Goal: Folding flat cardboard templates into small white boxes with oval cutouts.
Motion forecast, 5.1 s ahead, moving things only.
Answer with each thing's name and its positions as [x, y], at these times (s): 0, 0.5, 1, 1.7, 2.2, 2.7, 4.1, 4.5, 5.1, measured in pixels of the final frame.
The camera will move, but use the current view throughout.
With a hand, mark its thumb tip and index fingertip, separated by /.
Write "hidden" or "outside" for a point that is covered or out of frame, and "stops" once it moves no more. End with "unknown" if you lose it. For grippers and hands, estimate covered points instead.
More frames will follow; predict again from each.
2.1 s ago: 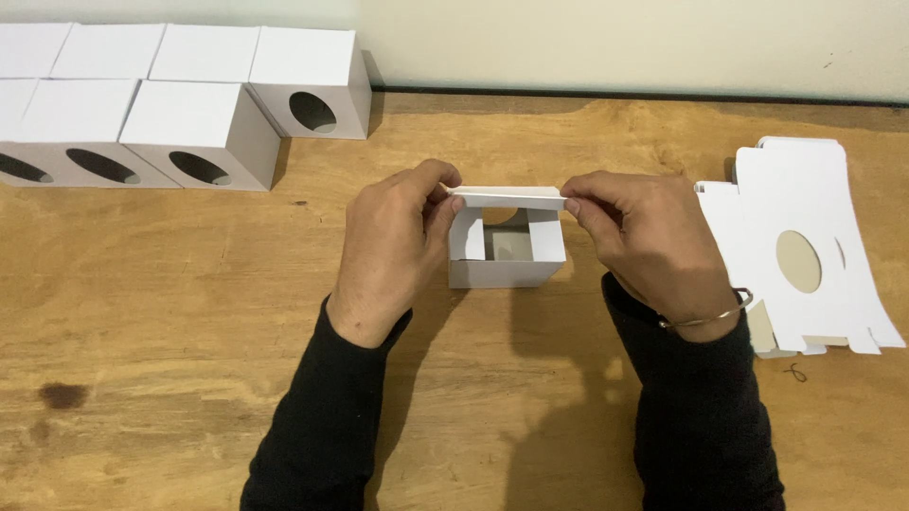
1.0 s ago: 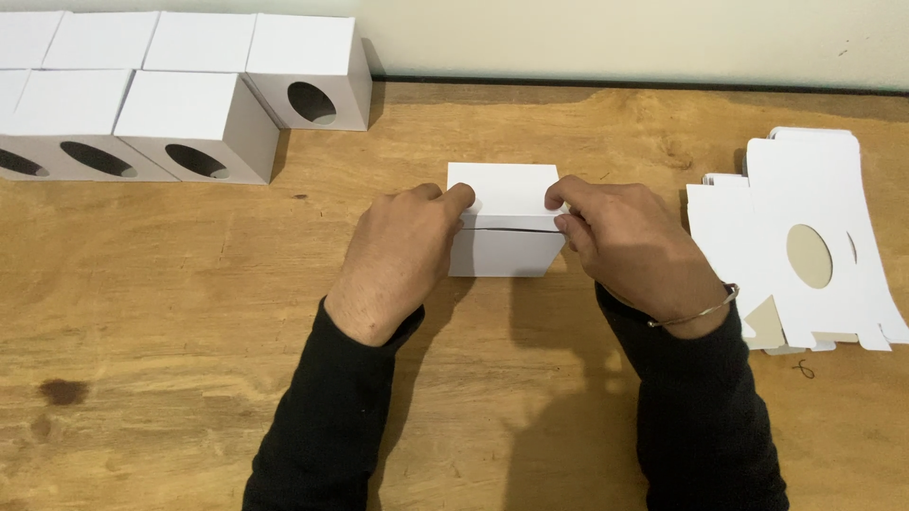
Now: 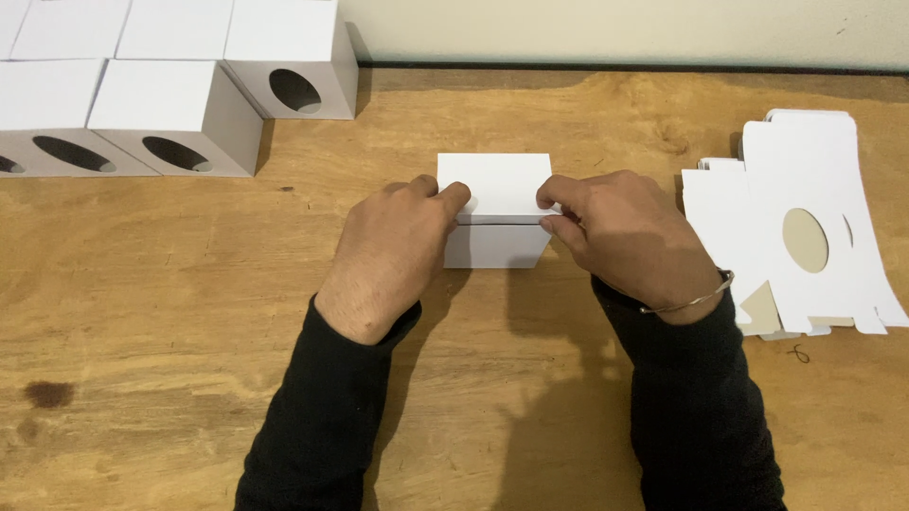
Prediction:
white box with oval cutout: [496, 210] [507, 215] [502, 211] [497, 215] [501, 214] [499, 213] [493, 250] [460, 231] [317, 184]
left hand: [433, 239]/[447, 210] [438, 232]/[447, 229] [428, 240]/[435, 231] [423, 241]/[434, 246] [466, 246]/[441, 254] [455, 240]/[443, 242] [511, 320]/[504, 180] [436, 246]/[482, 210] [345, 203]/[252, 151]
right hand: [550, 219]/[549, 207] [545, 225]/[543, 219] [545, 231]/[543, 221] [543, 233]/[545, 227] [544, 232]/[545, 224] [545, 236]/[542, 209] [503, 270]/[504, 254] [502, 265]/[500, 207] [407, 220]/[402, 143]

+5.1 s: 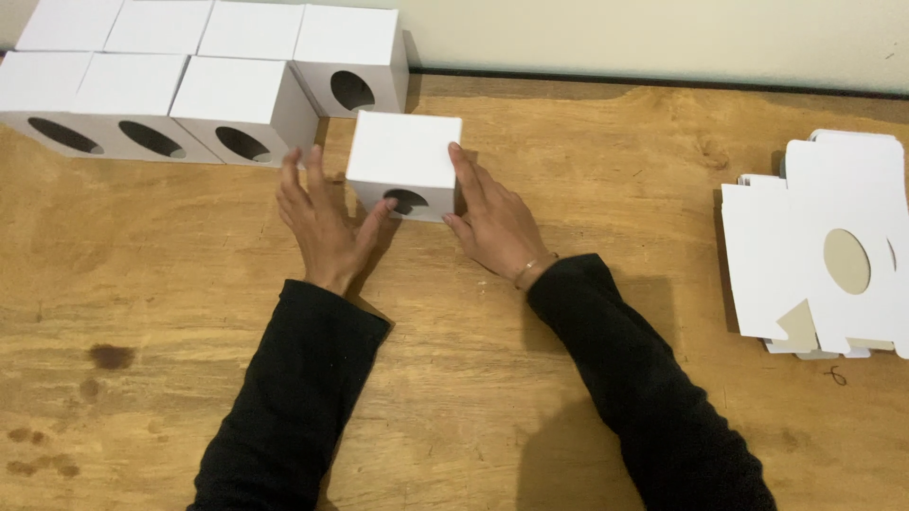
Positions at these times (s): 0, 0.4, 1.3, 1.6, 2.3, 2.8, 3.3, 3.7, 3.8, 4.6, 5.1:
white box with oval cutout: [405, 165] [317, 123] [283, 97] [293, 96] [388, 100] stops
flat white cardboard template with oval cutout: [835, 255] [835, 255] [835, 255] [835, 255] [835, 255] [835, 255] [835, 255] [835, 255] [835, 255] [588, 102] [648, 94]
left hand: [392, 197]/[314, 143] [351, 169]/[274, 115] [325, 163]/[274, 117] [329, 167]/[284, 115] [339, 171]/[284, 114] [354, 171]/[317, 128] [460, 216]/[460, 183] [546, 209]/[525, 161] [555, 204]/[528, 157] [533, 183]/[523, 142] [529, 158]/[527, 84]
right hand: [449, 216]/[451, 142] [402, 196]/[410, 122] [401, 185]/[404, 118] [405, 181]/[407, 119] [403, 191]/[409, 121] [401, 189]/[412, 116] [468, 213]/[476, 145] [614, 163]/[640, 113] [631, 151]/[659, 106] [627, 138]/[657, 104] [698, 123]/[768, 62]

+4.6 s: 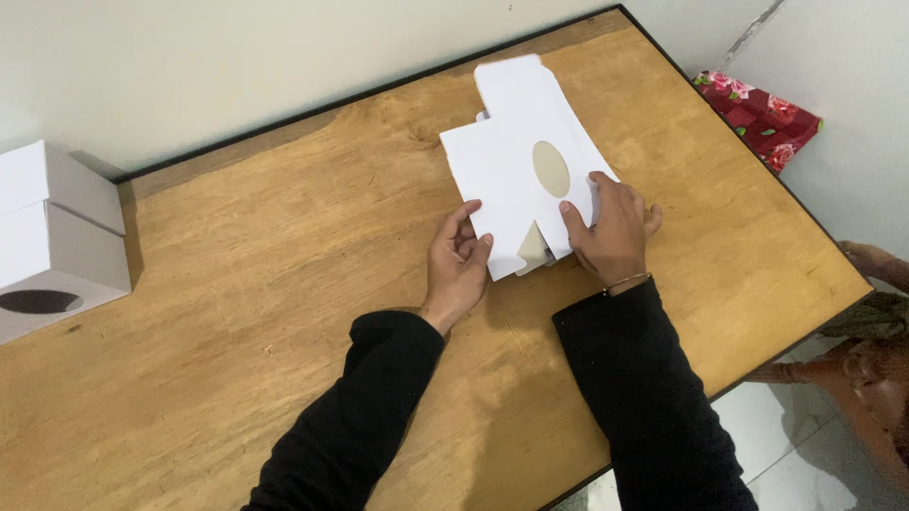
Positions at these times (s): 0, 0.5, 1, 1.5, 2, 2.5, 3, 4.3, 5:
flat white cardboard template with oval cutout: [533, 173] [569, 175] [554, 189] [555, 198] [532, 216] [546, 240] [564, 245] [561, 231] [534, 272]
left hand: [486, 241]/[476, 206] [464, 224]/[459, 166] [492, 215]/[382, 139] [508, 254]/[364, 164] [517, 278]/[364, 159] [545, 291]/[388, 157] [535, 278]/[391, 170] [492, 246]/[503, 229] [478, 283]/[491, 284]
right hand: [565, 204]/[591, 176] [606, 197]/[658, 151] [585, 214]/[645, 162] [600, 226]/[653, 186] [572, 256]/[619, 186] [559, 282]/[607, 218] [592, 253]/[669, 229] [586, 223]/[696, 158] [553, 277]/[563, 281]

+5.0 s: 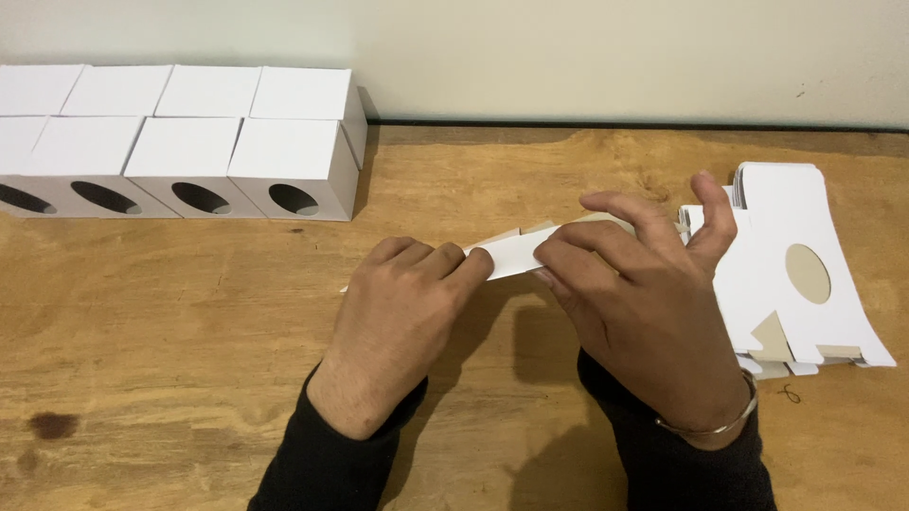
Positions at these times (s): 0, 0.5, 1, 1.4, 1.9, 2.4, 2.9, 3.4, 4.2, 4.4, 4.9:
flat white cardboard template with oval cutout: [511, 258] [524, 267] [518, 278] [521, 282] [527, 280] [530, 287] [528, 284] [533, 285] [532, 285] [527, 271] [530, 284]
left hand: [455, 273]/[470, 274] [486, 258]/[499, 263] [477, 267]/[500, 269] [494, 263]/[514, 263] [503, 264]/[518, 262] [491, 278]/[517, 271] [495, 278]/[518, 269] [493, 276]/[515, 269] [494, 278]/[512, 276] [495, 298]/[516, 279] [497, 290]/[515, 281]
right hand: [536, 262]/[547, 266] [565, 246]/[556, 262] [539, 266]/[531, 265] [554, 267]/[538, 270] [552, 263]/[551, 270] [566, 265]/[554, 278] [561, 268]/[554, 285] [567, 269]/[547, 274] [570, 273]/[548, 275] [562, 278]/[537, 277] [564, 276]/[540, 281]

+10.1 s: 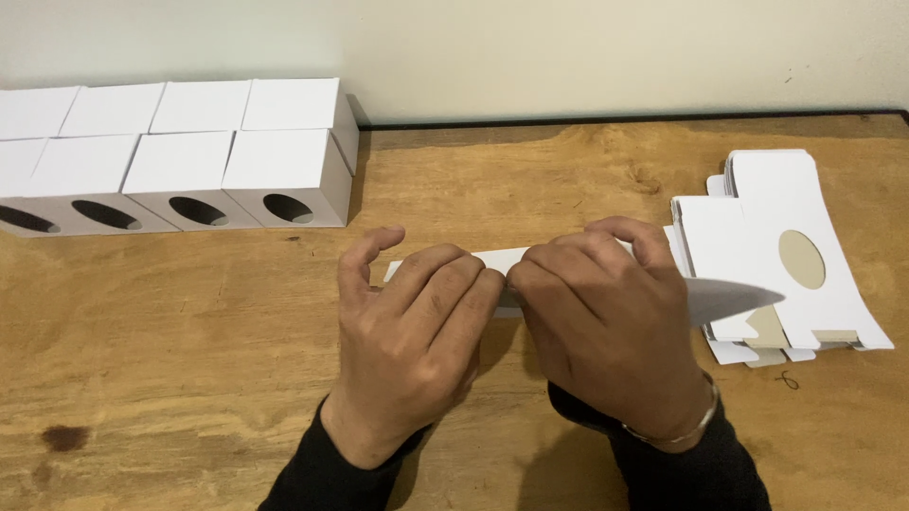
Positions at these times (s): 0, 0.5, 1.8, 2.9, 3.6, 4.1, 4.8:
right hand: [536, 278]/[517, 277] [548, 278]/[523, 278] [547, 285]/[521, 282] [550, 276]/[533, 289] [550, 282]/[525, 290] stops

